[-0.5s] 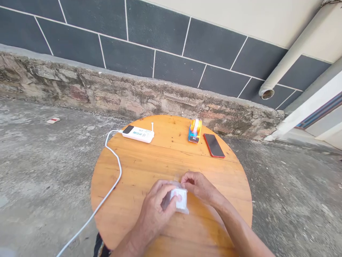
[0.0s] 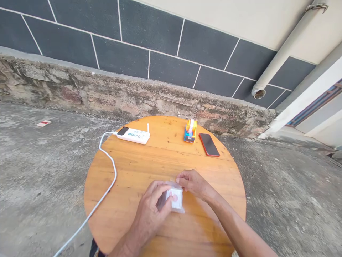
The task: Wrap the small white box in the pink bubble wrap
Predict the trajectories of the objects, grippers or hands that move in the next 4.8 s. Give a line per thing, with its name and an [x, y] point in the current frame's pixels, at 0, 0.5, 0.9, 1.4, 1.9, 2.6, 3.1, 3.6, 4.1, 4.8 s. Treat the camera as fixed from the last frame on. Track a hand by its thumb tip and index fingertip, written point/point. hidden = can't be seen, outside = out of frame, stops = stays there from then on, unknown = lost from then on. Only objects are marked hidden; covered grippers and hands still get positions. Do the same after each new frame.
left hand: [170, 196]/[173, 190] [170, 197]/[174, 191] [171, 196]/[174, 191] [171, 198]/[174, 191] [171, 198]/[174, 190] [171, 198]/[173, 187] [167, 208]/[169, 179] [165, 207]/[172, 178] [163, 213]/[171, 178] [165, 210]/[168, 177]
right hand: [178, 182]/[177, 186] [175, 182]/[179, 189] [173, 177]/[176, 181] [176, 176]/[177, 180] [175, 185]/[176, 190] [192, 209]/[174, 192] [194, 220]/[195, 193] [176, 207]/[180, 181] [177, 212]/[182, 183] [177, 209]/[182, 183]

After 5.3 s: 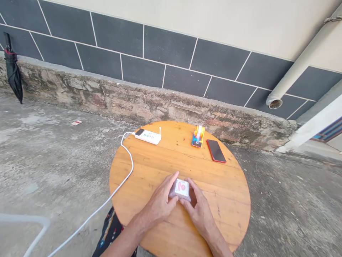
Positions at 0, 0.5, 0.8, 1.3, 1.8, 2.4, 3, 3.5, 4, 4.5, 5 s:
left hand: [173, 197]/[178, 173] [171, 197]/[175, 171] [170, 199]/[174, 171] [171, 199]/[174, 170] [171, 198]/[174, 170] [169, 196]/[175, 174] [174, 191]/[176, 174] [169, 187]/[171, 173] [166, 187]/[170, 173] [172, 184]/[173, 173] [176, 185]/[177, 173]
right hand: [184, 198]/[188, 180] [184, 196]/[189, 179] [184, 196]/[189, 179] [182, 196]/[188, 178] [182, 197]/[187, 179] [183, 199]/[189, 178] [186, 199]/[191, 180] [190, 195]/[193, 180] [190, 193]/[192, 180] [191, 189]/[187, 183] [186, 180]/[182, 181]

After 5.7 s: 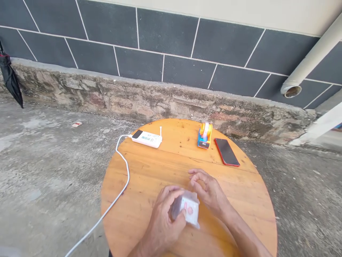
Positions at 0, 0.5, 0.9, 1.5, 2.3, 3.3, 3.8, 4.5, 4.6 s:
small white box with red logo: [189, 210] [189, 206] [187, 219] [187, 220] [191, 220] [191, 220] [191, 220] [236, 197] [243, 197]
pink bubble wrap sheet: [186, 208] [191, 197] [191, 198] [193, 204] [194, 201] [191, 194] [187, 217] [186, 209] [186, 209]
strip of clear tape: hidden [187, 182] [187, 166] [188, 170] [194, 177] [194, 177] [194, 177] hidden hidden
left hand: [182, 208]/[187, 193] [178, 215]/[188, 207] [183, 228]/[184, 233] [184, 228]/[187, 221] [160, 204]/[171, 199] [174, 212]/[187, 200] [168, 224]/[170, 225] [166, 234]/[171, 197] [165, 232]/[172, 197]
right hand: [193, 181]/[192, 186] [198, 171]/[198, 178] [196, 157]/[200, 164] [202, 164]/[205, 171] [220, 212]/[215, 200] [209, 210]/[202, 196] [212, 252]/[203, 251] [236, 201]/[238, 182] [244, 200]/[246, 183]

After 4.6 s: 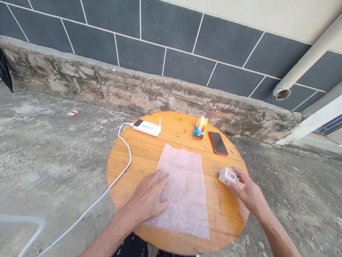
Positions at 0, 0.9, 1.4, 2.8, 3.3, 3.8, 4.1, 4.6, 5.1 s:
left hand: [163, 201]/[169, 176] [170, 188]/[174, 174] [170, 197]/[175, 168] [173, 200]/[171, 165] [174, 197]/[172, 165] [172, 199]/[171, 165] stops
right hand: [229, 180]/[232, 168] [200, 199]/[199, 177] [191, 199]/[191, 173] [192, 176]/[188, 167] [179, 191]/[178, 172] [200, 193]/[199, 179] [181, 205]/[173, 191] [206, 219]/[200, 208] [193, 185]/[191, 172]

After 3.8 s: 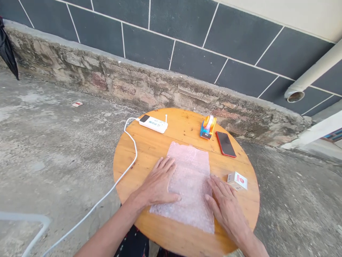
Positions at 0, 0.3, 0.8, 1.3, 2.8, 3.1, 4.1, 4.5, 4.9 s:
small white box with red logo: [238, 181] [238, 181] [238, 181] [238, 181] [238, 181] [238, 181] [239, 182] [211, 182] [196, 178]
left hand: [178, 200]/[178, 165] [177, 198]/[178, 165] [178, 199]/[178, 165] [177, 199]/[178, 167] [173, 185]/[179, 169] [170, 180]/[178, 167] [167, 183]/[178, 165] stops
right hand: [207, 195]/[205, 181] [187, 206]/[179, 191] [213, 223]/[206, 210] [200, 186]/[198, 172] [195, 182]/[193, 169] [195, 183]/[194, 170] [241, 190]/[242, 175] [215, 194]/[214, 174] [200, 189]/[197, 169]

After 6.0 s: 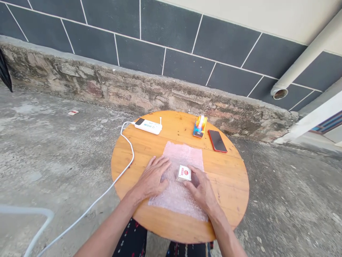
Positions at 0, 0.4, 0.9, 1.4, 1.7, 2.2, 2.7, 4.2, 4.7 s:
small white box with red logo: [184, 174] [184, 174] [184, 174] [184, 175] [184, 175] [184, 175] [184, 175] [186, 182] [187, 182]
pink bubble wrap sheet: [181, 180] [181, 180] [181, 180] [181, 180] [181, 180] [185, 172] [185, 172] [186, 173] [187, 174]
left hand: [165, 180]/[173, 163] [165, 180]/[173, 163] [165, 180]/[172, 163] [163, 179]/[172, 163] [162, 177]/[170, 164] [178, 194]/[183, 193] [178, 188]/[182, 193] [181, 177]/[184, 178] [179, 178]/[186, 172]

